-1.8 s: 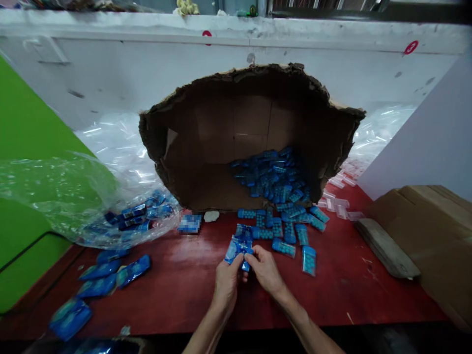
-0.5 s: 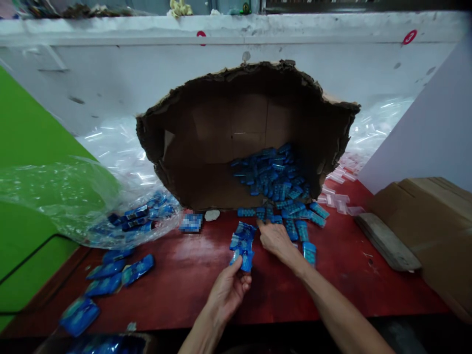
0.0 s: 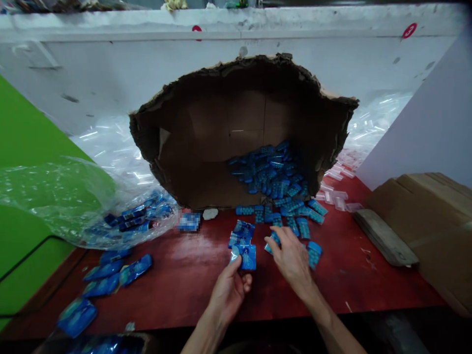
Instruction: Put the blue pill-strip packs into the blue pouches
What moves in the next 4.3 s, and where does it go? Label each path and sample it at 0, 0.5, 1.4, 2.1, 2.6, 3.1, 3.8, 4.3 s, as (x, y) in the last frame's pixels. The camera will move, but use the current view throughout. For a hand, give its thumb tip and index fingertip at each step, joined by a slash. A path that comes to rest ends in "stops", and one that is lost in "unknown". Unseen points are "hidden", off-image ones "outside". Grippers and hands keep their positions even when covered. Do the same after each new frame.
blue pouch: (245, 257) (251, 264) (242, 261) (229, 258) (235, 257) (233, 260) (241, 266) (244, 266)
blue pill-strip pack: (273, 241) (274, 239) (265, 252) (248, 254) (251, 292) (263, 266) (260, 274) (260, 277)
left hand: (242, 256)/(244, 259) (243, 258)/(246, 263) (233, 256)/(239, 267) (220, 256)/(227, 262) (224, 256)/(231, 262) (224, 257)/(230, 264) (232, 259)/(238, 266) (236, 258)/(239, 262)
right hand: (269, 241)/(269, 231) (257, 247)/(253, 241) (270, 255)/(262, 245) (249, 265)/(249, 256) (256, 268)/(255, 255) (259, 266)/(256, 254) (258, 270)/(253, 251) (257, 270)/(253, 251)

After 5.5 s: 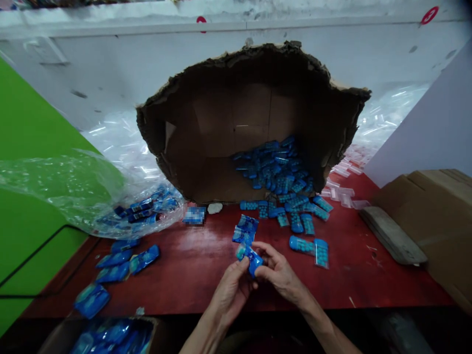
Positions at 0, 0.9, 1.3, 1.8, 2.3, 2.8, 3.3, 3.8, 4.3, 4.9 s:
blue pouch: (250, 259) (155, 267) stops
blue pouch: (246, 227) (245, 228) (244, 233) (246, 235) (250, 238) (248, 242) (251, 245) (252, 245) (251, 249) (250, 250)
blue pill-strip pack: (302, 245) (302, 245) (302, 245) (302, 245) (302, 245) (299, 242) (276, 236) (276, 238) (274, 242) (269, 250)
left hand: (250, 259)/(257, 259) (223, 253)/(227, 251) (242, 239)/(242, 243) (243, 238)/(245, 238) (250, 235)/(251, 241) (244, 241)/(245, 249) (245, 245)/(247, 251) (247, 247)/(248, 251) stops
right hand: (256, 271)/(252, 246) (250, 237)/(249, 240) (251, 226)/(250, 228) (250, 237)/(249, 229) (253, 232)/(254, 242) (296, 250)/(291, 234) (281, 234)/(280, 221) (277, 238)/(280, 225) (273, 244)/(278, 230) (267, 255)/(275, 241)

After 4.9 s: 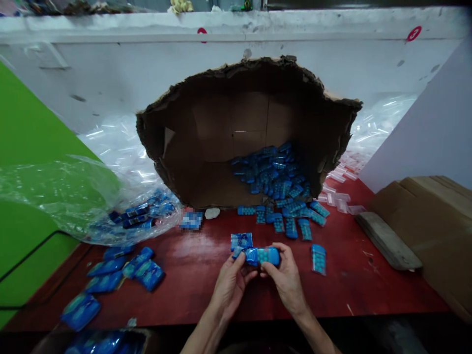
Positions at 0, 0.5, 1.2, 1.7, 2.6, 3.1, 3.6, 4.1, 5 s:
blue pouch: (248, 257) (245, 254) (244, 258) (249, 257) (249, 265) (248, 263) (247, 265) (245, 264) (165, 250)
left hand: (246, 254)/(246, 254) (246, 252)/(247, 254) (252, 260)/(254, 258) (254, 261)/(260, 261) (258, 269)/(266, 269) (257, 267)/(267, 266) (250, 264)/(261, 272) (250, 265)/(262, 273) (230, 260)/(233, 259)
right hand: (265, 262)/(273, 247) (263, 269)/(267, 263) (260, 267)/(267, 262) (259, 276)/(256, 252) (261, 284)/(252, 257) (258, 279)/(252, 258) (256, 280)/(250, 263) (254, 278)/(247, 263) (248, 242)/(246, 240)

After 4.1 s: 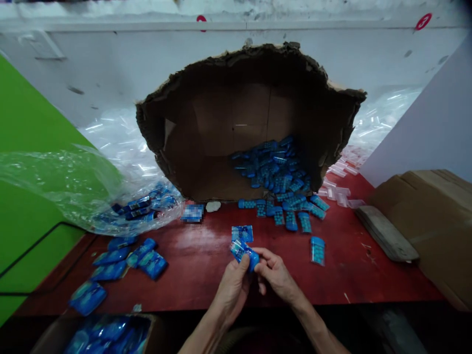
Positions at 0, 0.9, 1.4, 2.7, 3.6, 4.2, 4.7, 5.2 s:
blue pouch: (245, 255) (166, 242) stops
blue pouch: (242, 233) (238, 233) (234, 237) (252, 243) (249, 250) (253, 255) (248, 252) (246, 251)
blue pill-strip pack: (318, 251) (318, 251) (318, 251) (318, 251) (277, 241) (282, 241) (274, 244) (267, 253)
left hand: (250, 256)/(261, 263) (230, 251)/(233, 250) (239, 239)/(240, 241) (253, 244)/(252, 246) (247, 250)/(249, 252) (250, 250)/(252, 256) (241, 248)/(243, 258) (240, 248)/(244, 256)
right hand: (253, 267)/(247, 253) (247, 234)/(246, 232) (247, 240)/(243, 238) (275, 238)/(277, 239) (274, 239)/(275, 229) (258, 241)/(255, 238) (282, 256)/(272, 240) (271, 266)/(262, 247)

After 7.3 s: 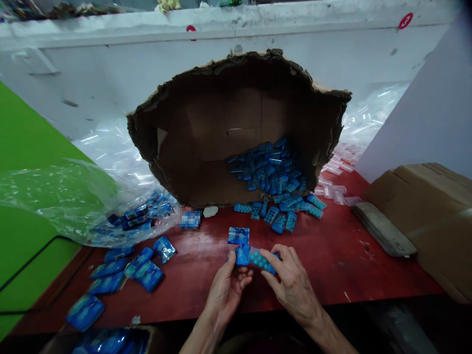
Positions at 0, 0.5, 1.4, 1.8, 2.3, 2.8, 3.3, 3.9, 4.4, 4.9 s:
blue pouch: (241, 256) (243, 258) (238, 256) (238, 253) (244, 262) (253, 272) (251, 266) (249, 265) (206, 263) (169, 263)
blue pill-strip pack: (263, 262) (263, 265) (257, 269) (259, 265) (258, 267) hidden hidden hidden hidden hidden
left hand: (235, 253)/(243, 261) (237, 254)/(244, 257) (247, 258)/(252, 256) (246, 256)/(253, 255) (250, 261)/(255, 256) (255, 278)/(262, 270) (257, 270)/(265, 268) (256, 271)/(261, 273) (208, 270)/(217, 268) (224, 259)/(225, 257)
right hand: (270, 270)/(260, 251) (269, 274)/(259, 256) (264, 278)/(261, 253) (263, 272)/(261, 253) (258, 274)/(260, 249) (262, 304)/(251, 251) (263, 281)/(255, 257) (255, 283)/(251, 264) (248, 268)/(242, 250) (247, 237)/(246, 239)

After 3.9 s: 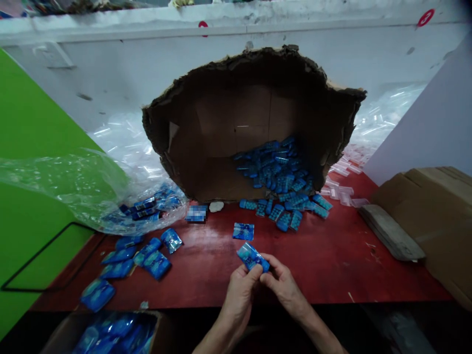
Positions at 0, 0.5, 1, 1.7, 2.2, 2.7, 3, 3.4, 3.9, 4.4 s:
blue pouch: (253, 259) (211, 255) (175, 253) stops
blue pouch: (243, 231) (243, 231) (243, 232) (243, 233) (245, 238) (244, 238) (242, 240) (237, 249) (253, 257) (250, 258)
blue pill-strip pack: (248, 205) (248, 205) (248, 205) (248, 205) (248, 205) (248, 205) (248, 205) (251, 210) (264, 214) (260, 215)
left hand: (261, 264)/(266, 267) (214, 261)/(223, 260) (229, 252)/(230, 250) (238, 245)/(239, 247) (246, 241)/(249, 241) (248, 237)/(250, 242) (242, 240)/(244, 242) (238, 249)/(237, 250) (250, 252)/(252, 256) (241, 251)/(243, 258)
right hand: (260, 276)/(256, 258) (252, 261)/(247, 244) (252, 232)/(250, 234) (252, 232)/(251, 235) (252, 239)/(253, 233) (253, 234)/(255, 244) (249, 224)/(249, 233) (255, 215)/(251, 207) (256, 248)/(256, 239) (261, 218)/(256, 207)

